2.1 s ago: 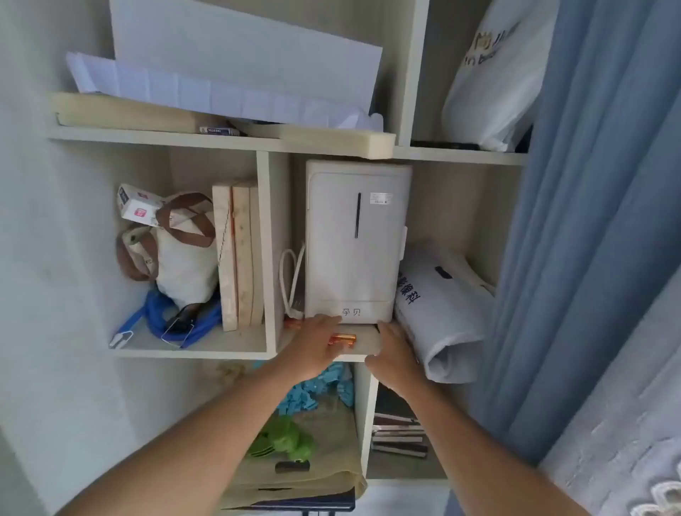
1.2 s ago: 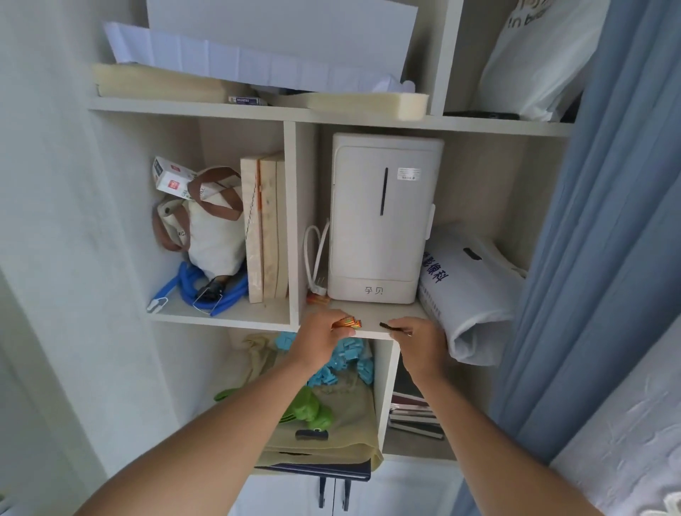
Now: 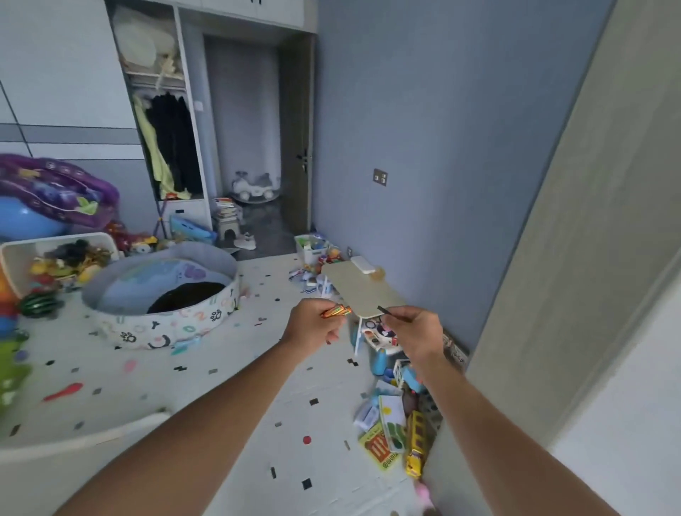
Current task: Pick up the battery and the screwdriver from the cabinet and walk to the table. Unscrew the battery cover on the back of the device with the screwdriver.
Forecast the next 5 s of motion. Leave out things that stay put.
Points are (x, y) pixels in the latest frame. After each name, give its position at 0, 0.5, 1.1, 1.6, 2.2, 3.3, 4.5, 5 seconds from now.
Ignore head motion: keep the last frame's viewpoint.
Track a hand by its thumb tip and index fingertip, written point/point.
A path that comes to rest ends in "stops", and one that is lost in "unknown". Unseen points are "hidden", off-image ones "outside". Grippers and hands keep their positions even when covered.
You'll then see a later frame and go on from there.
orange AA battery: (337, 313) (304, 257) (303, 224) (317, 220) (333, 228) (345, 270) stops
orange AA battery: (335, 309) (301, 255) (302, 223) (317, 220) (333, 229) (346, 272) stops
small black screwdriver: (389, 313) (338, 258) (325, 232) (333, 225) (343, 232) (353, 265) (362, 258) (364, 258)
left hand: (341, 322)/(345, 322) (307, 261)/(309, 260) (304, 227)/(305, 227) (318, 222)/(319, 222) (333, 231)/(334, 230) (344, 271)/(348, 271) (342, 270)/(350, 267) (343, 267)/(351, 265)
right hand: (383, 319)/(381, 314) (334, 262)/(333, 258) (323, 235)/(321, 233) (330, 226)/(331, 225) (341, 232)/(342, 231) (351, 265)/(352, 264) (362, 257)/(363, 257) (364, 258)/(364, 257)

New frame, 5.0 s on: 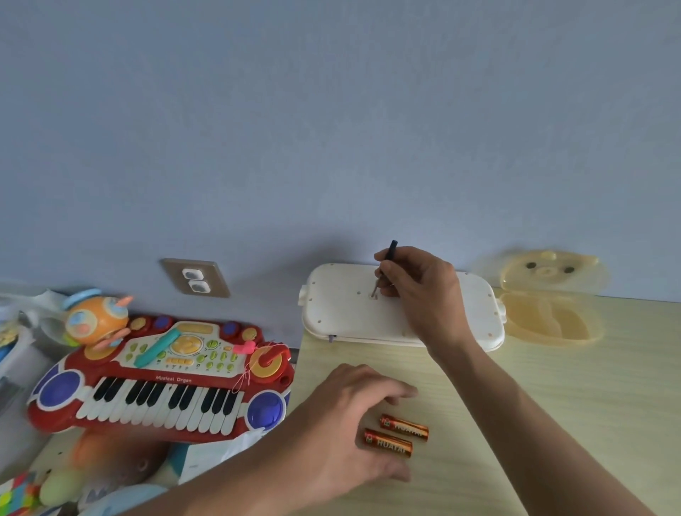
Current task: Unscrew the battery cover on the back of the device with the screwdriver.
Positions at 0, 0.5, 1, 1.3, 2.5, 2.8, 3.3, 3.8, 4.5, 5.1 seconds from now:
small black screwdriver: (384, 267) (377, 273) (375, 279) (374, 282) (379, 271) (419, 290) (466, 396) (477, 411) stops
left hand: (424, 474)/(425, 384) (379, 243)/(390, 223) (386, 252)/(392, 246) (393, 253)/(397, 245) (395, 260)/(380, 244) (378, 291)/(369, 262) (382, 314)/(366, 275) (381, 309)/(368, 270) (380, 311)/(368, 274) (381, 311)/(370, 289)
right hand: (391, 264)/(378, 258) (385, 270)/(368, 276) (380, 269)/(368, 272) (379, 271)/(373, 275) (384, 268)/(377, 274) (419, 285)/(414, 283) (466, 409)/(466, 402) (400, 283)/(377, 284) (396, 284)/(375, 294) (396, 286)/(371, 296)

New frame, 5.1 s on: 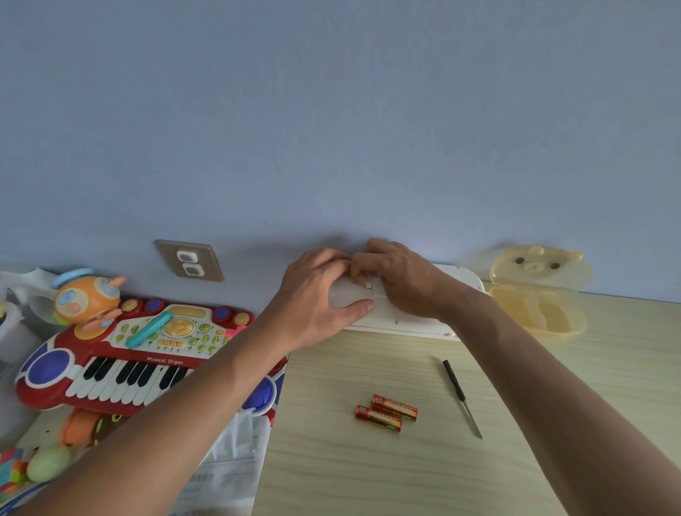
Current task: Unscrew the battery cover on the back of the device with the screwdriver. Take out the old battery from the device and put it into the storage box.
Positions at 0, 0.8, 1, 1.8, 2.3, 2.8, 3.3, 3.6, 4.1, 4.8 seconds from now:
white battery cover: (378, 285) (456, 285) (518, 374) (524, 406) stops
red AA battery: hidden (394, 285) (394, 285) (394, 285) (401, 286) (399, 261) (415, 271) stops
left hand: (373, 299)/(364, 277) (373, 300)/(363, 263) (373, 299)/(363, 263) (393, 299)/(417, 281) (395, 293)/(411, 281) (406, 270)/(416, 264) (397, 291)/(389, 273) (392, 298)/(385, 293) (374, 288)/(377, 286) (400, 304)/(390, 290)
right hand: (388, 275)/(365, 284) (442, 294)/(443, 274) (492, 384)/(498, 363) (412, 315)/(419, 270) (409, 316)/(422, 270) (412, 317)/(424, 269) (422, 279)/(415, 276) (423, 285)/(417, 285) stops

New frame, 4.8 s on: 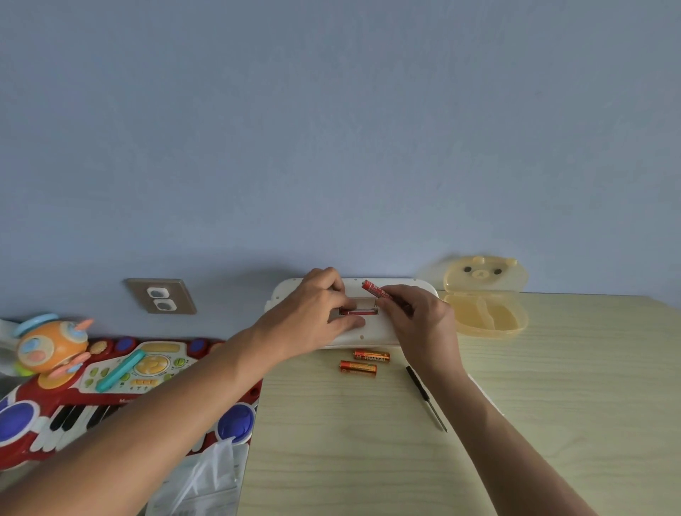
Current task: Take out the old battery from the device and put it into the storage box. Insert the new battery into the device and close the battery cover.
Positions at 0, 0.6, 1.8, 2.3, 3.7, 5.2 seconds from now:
orange AA battery: (358, 368) (358, 368) (358, 368) (358, 368) hidden (349, 307)
orange AA battery: (371, 355) (371, 355) (371, 355) (371, 355) hidden (391, 322)
red AA battery: (375, 290) (377, 290) (481, 313) (480, 313) hidden hidden
red AA battery: (360, 312) (361, 300) (466, 315) (472, 321) hidden hidden
yellow bear-face storage box lid: (484, 273) (484, 273) (484, 273) (484, 273) (501, 307) (496, 307)
left hand: (364, 319)/(356, 306) (364, 304)/(354, 305) (476, 307)/(476, 307) (473, 307)/(455, 275) (478, 307)/(475, 300) (344, 311)/(345, 300)
right hand: (384, 297)/(379, 298) (384, 297)/(377, 296) (478, 318)/(485, 321) (502, 316)/(516, 290) (513, 320)/(523, 295) (401, 335)/(400, 329)

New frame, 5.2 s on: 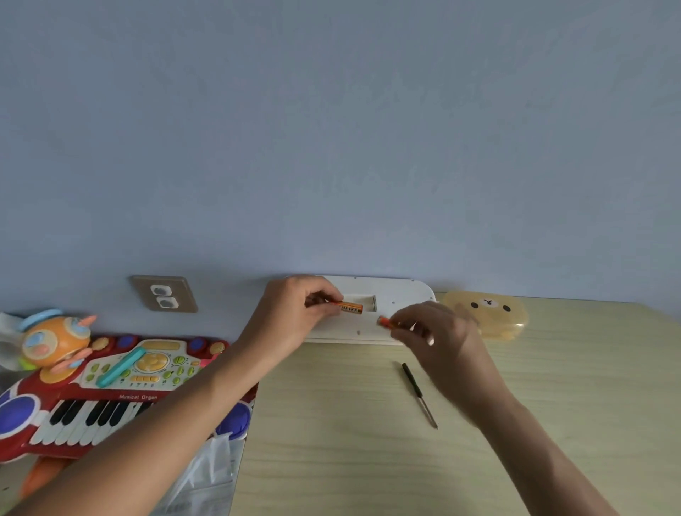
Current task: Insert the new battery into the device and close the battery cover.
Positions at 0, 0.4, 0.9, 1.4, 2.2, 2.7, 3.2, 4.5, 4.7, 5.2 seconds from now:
orange AA battery: (347, 306) (355, 306) (361, 310) (353, 308) (353, 308) (353, 308) (353, 308) (353, 308) (353, 308) hidden
orange AA battery: (387, 322) (387, 281) (380, 284) (376, 286) (358, 301) (352, 303) (350, 300) (350, 300) (350, 300) hidden
white battery cover: (461, 400) (461, 400) (461, 400) (461, 400) hidden hidden hidden (378, 295) (361, 291) (367, 298)
left hand: (341, 310)/(343, 299) (348, 305)/(353, 300) (345, 307)/(359, 305) (355, 299)/(360, 292) (355, 318)/(343, 282) (354, 317)/(343, 282) (355, 314)/(345, 279) (353, 314)/(342, 282) (354, 314)/(349, 279) (352, 302)/(352, 287)
right hand: (396, 334)/(395, 328) (392, 286)/(386, 279) (383, 285)/(383, 278) (374, 289)/(378, 283) (376, 298)/(380, 297) (379, 307)/(377, 312) (370, 320)/(373, 295) (371, 312)/(373, 293) (352, 305)/(356, 287) (361, 307)/(367, 290)

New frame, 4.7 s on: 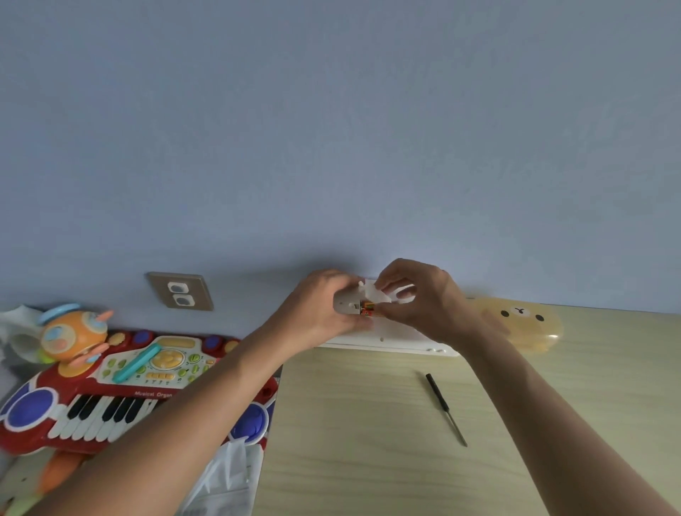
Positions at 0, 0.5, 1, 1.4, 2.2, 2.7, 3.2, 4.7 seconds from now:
small black screwdriver: (446, 409) (446, 409) (446, 409) (446, 409) (444, 408) (387, 291) (369, 280) (364, 280)
white battery cover: (383, 295) (390, 302) (386, 307) (377, 308) stops
left hand: (378, 319)/(371, 282) (376, 307)/(375, 291) (369, 313)/(373, 298) (370, 311)/(375, 299) (373, 322)/(355, 277) (372, 321)/(354, 276) (373, 324)/(355, 280) (369, 269)/(379, 251)
right hand: (376, 310)/(380, 291) (384, 313)/(390, 294) (410, 313)/(405, 304) (409, 316)/(405, 307) (431, 408)/(449, 406) (391, 287)/(384, 279) (378, 276)/(365, 272) (357, 280)/(349, 284)

